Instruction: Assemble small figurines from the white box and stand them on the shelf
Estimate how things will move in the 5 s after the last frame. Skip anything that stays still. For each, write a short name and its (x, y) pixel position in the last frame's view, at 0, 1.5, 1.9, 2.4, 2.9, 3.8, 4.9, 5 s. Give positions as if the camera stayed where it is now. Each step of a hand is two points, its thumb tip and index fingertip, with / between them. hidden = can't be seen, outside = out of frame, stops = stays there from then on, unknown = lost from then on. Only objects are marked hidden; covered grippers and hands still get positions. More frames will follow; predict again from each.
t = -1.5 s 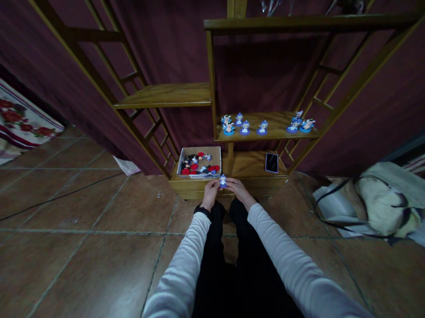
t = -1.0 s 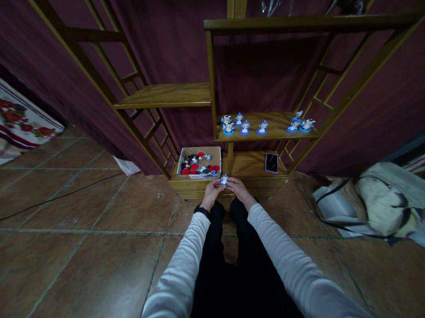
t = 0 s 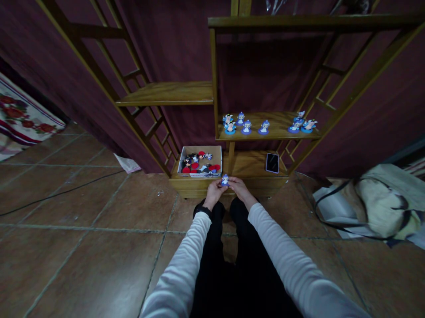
purple and white figurine on a round base: (225, 180) (229, 183) (229, 183) (230, 183) (230, 183) (227, 181) (242, 175) (252, 166)
right hand: (227, 182)/(226, 180) (229, 183)/(229, 180) (230, 184)/(229, 179) (231, 184)/(230, 180) (230, 186)/(229, 180) (227, 183)/(227, 182) (241, 173)/(242, 171) (251, 165)/(253, 162)

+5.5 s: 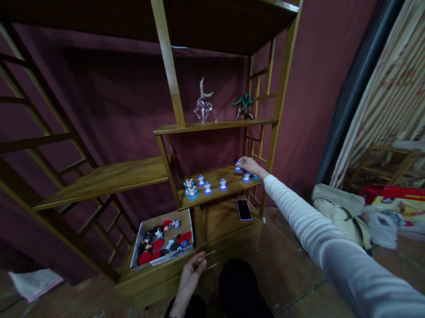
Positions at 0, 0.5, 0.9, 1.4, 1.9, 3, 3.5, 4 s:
purple and white figurine: (176, 224) (176, 224) (176, 224) (176, 224) (176, 224) (175, 227) (183, 233) (186, 228)
left hand: (207, 261)/(206, 254) (206, 260)/(206, 254) (207, 261)/(207, 256) (207, 264)/(207, 258) (195, 264)/(197, 258) (143, 241)/(141, 239) (152, 237)/(153, 235) (167, 245)/(168, 245)
right hand: (236, 166)/(239, 164) (238, 171)/(238, 168) (238, 171)/(238, 169) (238, 165)/(238, 163) (222, 222)/(218, 220) (177, 230)/(179, 226) (182, 235)/(183, 231) (186, 229)/(185, 226)

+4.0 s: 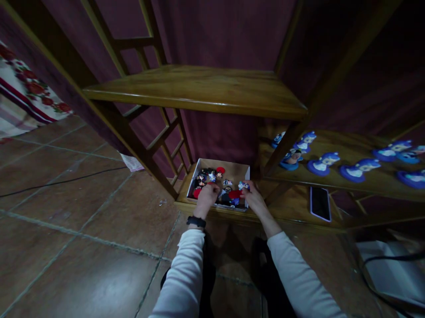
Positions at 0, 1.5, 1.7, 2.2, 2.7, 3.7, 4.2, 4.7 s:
purple and white figurine: (243, 185) (241, 182) (240, 182) (238, 183) (233, 182) (232, 185) stops
round purple figurine base: hidden hidden (214, 184) (220, 184) (227, 184) (229, 188) (229, 187) (230, 193)
left hand: (220, 193)/(221, 193) (215, 184)/(215, 181) (212, 190)/(213, 184) (217, 187)/(215, 183) (228, 184)/(225, 182) (229, 184)/(226, 185) (229, 184)/(227, 185) (228, 185)/(228, 187)
right hand: (244, 188)/(241, 183) (241, 184)/(240, 179) (240, 183)/(240, 178) (236, 185)/(235, 180) (235, 186)/(234, 179) (236, 187)/(231, 181) (236, 187)/(232, 181) (235, 190)/(229, 184)

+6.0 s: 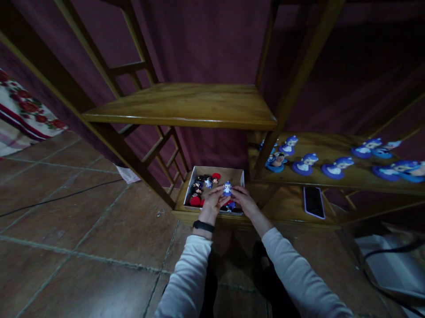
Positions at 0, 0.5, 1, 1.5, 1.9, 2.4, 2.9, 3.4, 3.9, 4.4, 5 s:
purple and white figurine: (227, 187) (229, 186) (228, 186) (229, 188) (229, 189) (237, 219) (249, 243) (247, 240) (253, 243) stops
round purple figurine base: (226, 193) (228, 193) (228, 193) (229, 194) (229, 195) (236, 227) (249, 253) (248, 249) (253, 251) stops
left hand: (224, 190)/(224, 188) (227, 190)/(226, 188) (225, 190)/(225, 189) (226, 191)/(226, 188) (226, 191)/(224, 189) (231, 220)/(232, 218) (245, 246)/(245, 242) (243, 245)/(244, 240) (254, 259)/(249, 244) (258, 258)/(247, 246) (258, 259)/(249, 242)
right hand: (232, 190)/(232, 189) (231, 189)/(233, 190) (233, 189)/(233, 189) (233, 190)/(233, 190) (232, 190)/(233, 191) (245, 226)/(242, 222) (257, 255)/(255, 249) (257, 254)/(253, 246) (264, 256)/(260, 247) stops

